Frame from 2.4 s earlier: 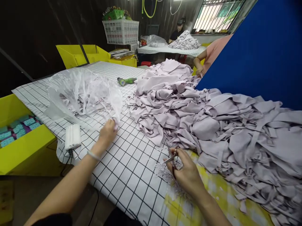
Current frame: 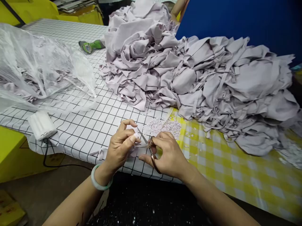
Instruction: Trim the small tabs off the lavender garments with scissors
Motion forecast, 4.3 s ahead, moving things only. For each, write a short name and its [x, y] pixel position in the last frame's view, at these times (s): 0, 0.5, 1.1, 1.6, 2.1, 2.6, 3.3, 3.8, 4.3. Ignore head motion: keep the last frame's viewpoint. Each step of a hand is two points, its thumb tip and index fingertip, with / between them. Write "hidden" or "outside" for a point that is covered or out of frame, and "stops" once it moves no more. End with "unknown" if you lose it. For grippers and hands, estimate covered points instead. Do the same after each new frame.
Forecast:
metal scissors: [148, 146] [153, 147] [159, 147] [180, 143] [169, 141] [130, 144] [148, 124] [132, 152] [158, 148]
lavender garment: [130, 146] [126, 134] [131, 133] [138, 132] [122, 131] [116, 135] [120, 133] [117, 151] [117, 141]
left hand: [134, 135]/[140, 143] [144, 140]/[143, 148] [153, 138]/[152, 148] [168, 136]/[166, 143] [106, 134]/[105, 135] [105, 165]/[99, 168] [117, 157]/[120, 163] [112, 127]/[120, 133] [145, 140]/[150, 147]
right hand: [138, 156]/[153, 154] [142, 156]/[160, 157] [148, 152]/[164, 158] [169, 145]/[181, 155] [156, 144]/[162, 143] [123, 150]/[127, 146] [133, 135]/[139, 128] [116, 162]/[125, 155] [146, 159]/[162, 157]

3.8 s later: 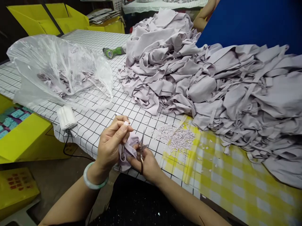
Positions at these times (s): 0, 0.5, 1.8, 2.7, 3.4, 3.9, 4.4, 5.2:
metal scissors: [141, 153] [167, 153] [192, 157] [197, 169] hidden hidden hidden hidden
lavender garment: [128, 148] [130, 139] [146, 138] [215, 45] hidden hidden hidden hidden
clear plastic bag: [61, 72] [61, 72] [61, 72] [61, 72] [61, 72] [61, 72] [44, 69] [48, 74]
left hand: [127, 126]/[134, 132] [157, 142]/[160, 150] [185, 147]/[184, 154] outside [252, 184]/[257, 183] [118, 98]/[112, 92] [49, 40]/[54, 46] [40, 53]/[49, 52]
right hand: [126, 159]/[134, 154] [155, 161]/[171, 163] [184, 156]/[197, 172] [198, 174]/[205, 172] [207, 164]/[206, 154] unknown

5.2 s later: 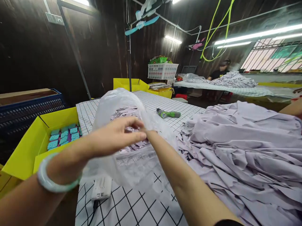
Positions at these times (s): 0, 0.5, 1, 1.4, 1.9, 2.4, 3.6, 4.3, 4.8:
clear plastic bag: [125, 130] [124, 133] [135, 145] stops
bunch of lavender garments: [128, 134] [129, 141] outside outside [151, 206] [157, 218] stops
left hand: [146, 136]/[147, 129] [127, 138]/[117, 133] outside/[136, 224] outside outside/[161, 209] outside unknown

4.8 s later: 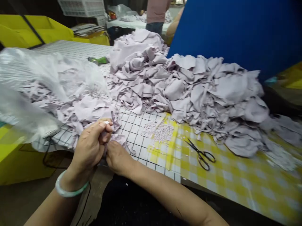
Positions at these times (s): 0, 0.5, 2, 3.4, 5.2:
metal scissors: [200, 153] [200, 151] [164, 158] [184, 156] [164, 20]
lavender garment: [111, 138] [120, 137] [131, 138] [135, 141] [122, 94]
left hand: [101, 122]/[105, 133] [142, 136]/[144, 142] [158, 147]/[160, 155] [171, 152]/[174, 160] [106, 163]/[115, 168]
right hand: [106, 156]/[99, 154] [211, 158]/[204, 153] [159, 166]/[169, 165] [170, 165]/[175, 159] [136, 28]/[123, 62]

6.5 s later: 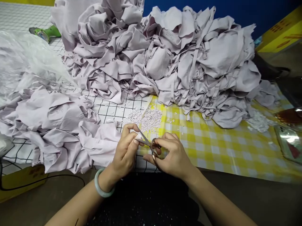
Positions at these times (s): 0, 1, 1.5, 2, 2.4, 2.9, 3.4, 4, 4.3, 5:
metal scissors: [152, 146] [157, 145] [164, 150] [116, 165] outside [160, 94] [96, 135] [122, 159] [134, 159] [116, 137]
bunch of lavender garments: [52, 126] [52, 126] [52, 126] [52, 126] [52, 126] [52, 126] [44, 125] [33, 104] [41, 105] [41, 105]
lavender garment: [101, 141] [111, 140] [102, 140] [89, 155] [294, 123] hidden hidden hidden hidden hidden
lavender garment: hidden hidden hidden hidden hidden hidden [70, 125] [91, 142] [104, 152] [104, 151]
left hand: [137, 138]/[142, 147] [147, 137]/[151, 146] [121, 148]/[126, 159] unknown
right hand: [142, 156]/[157, 155] [149, 150]/[164, 156] [144, 157]/[150, 137] [85, 194]/[106, 160] [291, 43]/outside [153, 87]/[162, 83] [92, 145]/[93, 137] [114, 167]/[116, 159] [127, 163]/[128, 156] [109, 146]/[114, 139]

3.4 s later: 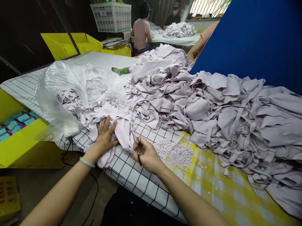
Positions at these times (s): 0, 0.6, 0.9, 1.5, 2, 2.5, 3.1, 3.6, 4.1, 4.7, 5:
metal scissors: [138, 148] [150, 179] [160, 185] [149, 156] [143, 159] [141, 166] [146, 159] [141, 157] [176, 176] stops
bunch of lavender garments: [105, 126] [106, 111] [108, 113] stops
lavender garment: [125, 133] [129, 151] [135, 164] [136, 163] [135, 165] [130, 164] [132, 153] [124, 148] [142, 152] [145, 152] [145, 153]
left hand: [118, 138]/[117, 121] [111, 125]/[120, 118] [115, 140]/[123, 135] [116, 153]/[115, 158] [126, 170]/[125, 170] [123, 160]/[120, 163] [127, 165]/[131, 177] [116, 133]/[116, 138] [168, 161]/[167, 174] [172, 165]/[172, 177] [174, 167]/[174, 178]
right hand: [133, 154]/[135, 148] [142, 183]/[145, 176] [152, 186]/[155, 180] [142, 161]/[147, 157] [138, 163]/[140, 159] [131, 173]/[136, 165] [132, 165]/[134, 159] [123, 162]/[131, 154] [164, 182]/[180, 189] [166, 179]/[181, 190] [168, 178]/[183, 191]

